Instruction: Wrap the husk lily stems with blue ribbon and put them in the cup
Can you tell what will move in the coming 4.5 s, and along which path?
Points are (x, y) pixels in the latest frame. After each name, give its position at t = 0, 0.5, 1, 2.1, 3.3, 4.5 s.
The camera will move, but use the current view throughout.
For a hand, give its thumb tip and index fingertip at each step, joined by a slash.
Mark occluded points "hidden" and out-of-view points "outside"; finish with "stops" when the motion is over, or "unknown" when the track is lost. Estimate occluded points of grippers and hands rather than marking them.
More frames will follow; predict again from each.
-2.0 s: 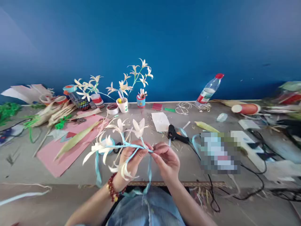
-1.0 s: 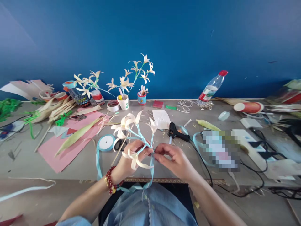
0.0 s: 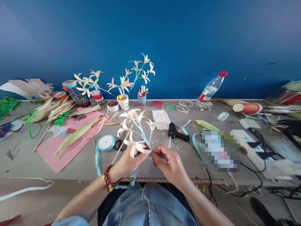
left hand: (151, 150)/(148, 156) (154, 150)/(150, 156) (156, 151)/(150, 157) (151, 146)/(150, 150) stops
right hand: (153, 153)/(155, 159) (157, 147)/(154, 149) (154, 149)/(156, 150) (156, 148)/(156, 155) (156, 150)/(156, 159) (156, 152)/(157, 157)

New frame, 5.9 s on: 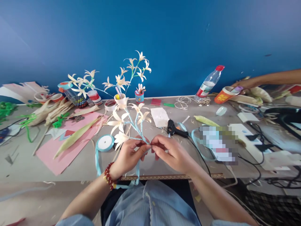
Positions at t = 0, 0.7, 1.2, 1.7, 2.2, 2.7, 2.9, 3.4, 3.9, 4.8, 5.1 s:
husk lily spray with blue stems: (135, 127) (135, 126) (135, 127) (140, 124) (152, 120) (154, 120) (155, 120) (159, 115) (156, 114) (152, 117) (151, 118)
light blue ribbon trailing from spool: (136, 181) (134, 182) (135, 186) (134, 186) (132, 187) (130, 188) (130, 188) (129, 190) (131, 185) (130, 188) (129, 187)
left hand: (150, 145)/(147, 152) (152, 145)/(149, 151) (151, 148)/(152, 152) (147, 144)/(148, 148) (151, 145)/(150, 147) (146, 146)/(147, 148) (147, 146)/(147, 147) (148, 139)/(149, 140) (154, 144)/(149, 145) (154, 142)/(153, 145) (153, 144)/(152, 147)
right hand: (154, 147)/(155, 152) (156, 148)/(158, 154) (156, 146)/(151, 146) (153, 143)/(152, 146) (154, 140)/(157, 144) (152, 144)/(157, 147) (152, 143)/(156, 146) (152, 136)/(155, 141) (155, 139)/(155, 139) (150, 138)/(155, 139) (149, 138)/(153, 141)

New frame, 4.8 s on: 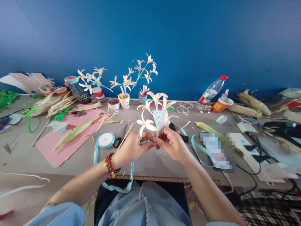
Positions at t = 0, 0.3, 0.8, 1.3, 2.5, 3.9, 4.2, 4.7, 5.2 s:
husk lily spray with blue stems: (157, 118) (155, 119) (159, 118) (154, 118) (160, 119) (140, 117) (135, 118) stops
light blue ribbon trailing from spool: (130, 186) (130, 185) (128, 186) (131, 183) (130, 183) (137, 183) stops
left hand: (156, 143)/(155, 146) (155, 145)/(154, 148) (153, 143)/(154, 145) (155, 144)/(151, 144) (155, 145)/(149, 145) (150, 140)/(145, 142) (149, 141)/(145, 143) (149, 142)/(147, 143) (147, 145)/(148, 147)
right hand: (153, 138)/(157, 140) (152, 139)/(155, 141) (152, 136)/(158, 140) (157, 140)/(157, 141) (157, 137)/(154, 139) (148, 147)/(149, 145) (151, 143)/(152, 149) (151, 142)/(148, 140) (152, 143)/(155, 149)

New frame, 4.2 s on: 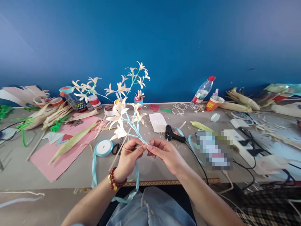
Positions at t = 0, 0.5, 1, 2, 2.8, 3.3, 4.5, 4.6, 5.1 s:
husk lily spray with blue stems: (131, 123) (133, 123) (132, 124) (122, 137) (127, 131) (134, 133) (122, 136) (123, 137) (127, 133)
light blue ribbon trailing from spool: (136, 188) (136, 189) (135, 189) (145, 183) (141, 187) (141, 186) (147, 181) stops
left hand: (146, 145)/(142, 147) (146, 145)/(144, 147) (145, 148)/(145, 151) (147, 148)/(150, 151) (147, 142)/(148, 147) (148, 144)/(149, 147) (148, 142)/(149, 147) (149, 144)/(149, 147) (147, 138)/(148, 142)
right hand: (148, 146)/(150, 152) (148, 145)/(145, 144) (149, 147)/(153, 152) (152, 155)/(153, 160) (153, 152)/(151, 152) (158, 150)/(154, 152) (182, 141)/(180, 138) (181, 139)/(178, 133) (177, 138)/(174, 133)

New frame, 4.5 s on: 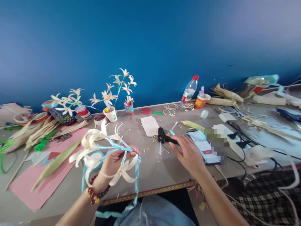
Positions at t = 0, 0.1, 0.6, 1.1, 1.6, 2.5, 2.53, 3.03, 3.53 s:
husk lily spray with blue stems: (107, 149) (108, 151) (114, 144) (115, 140) (115, 140) (114, 136) (114, 137) (119, 135) (119, 135)
light blue ribbon trailing from spool: (136, 197) (138, 197) (140, 193) (137, 184) (134, 179) (128, 187) stops
black hot glue gun: (165, 137) (165, 137) (163, 136) (166, 130) (178, 115) (160, 151) (160, 151) (153, 156) (153, 158)
white paper sheet: (150, 126) (150, 126) (150, 126) (150, 126) (158, 119) (152, 126) stops
left hand: (135, 152)/(137, 157) (136, 154)/(138, 157) (136, 147)/(138, 151) (135, 149)/(135, 151) (133, 149)/(134, 149) (133, 145)/(135, 149) stops
right hand: (173, 144)/(171, 140) (173, 141)/(170, 135) (170, 140)/(167, 135) (169, 135)/(165, 133) (172, 123)/(172, 126) (157, 158)/(160, 161) (157, 158)/(159, 160) (153, 162)/(154, 161) (153, 162)/(155, 161)

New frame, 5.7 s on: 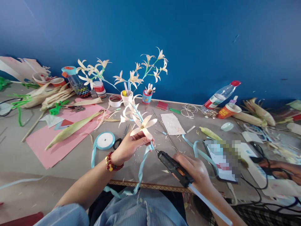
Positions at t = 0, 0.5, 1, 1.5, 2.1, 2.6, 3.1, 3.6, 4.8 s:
husk lily spray with blue stems: (138, 119) (138, 120) (136, 121) (137, 125) (141, 126) (137, 127) (129, 132) (127, 133) (131, 125)
light blue ribbon trailing from spool: (140, 180) (140, 179) (140, 178) (142, 179) (153, 179) (154, 179) (162, 182) (170, 186) (158, 182)
left hand: (152, 138)/(150, 141) (152, 139)/(151, 143) (150, 137)/(151, 142) (153, 139)/(151, 144) (156, 141)/(155, 147) (156, 144)/(157, 148) (154, 146)/(154, 150) (154, 148)/(153, 153) (151, 138)/(152, 141)

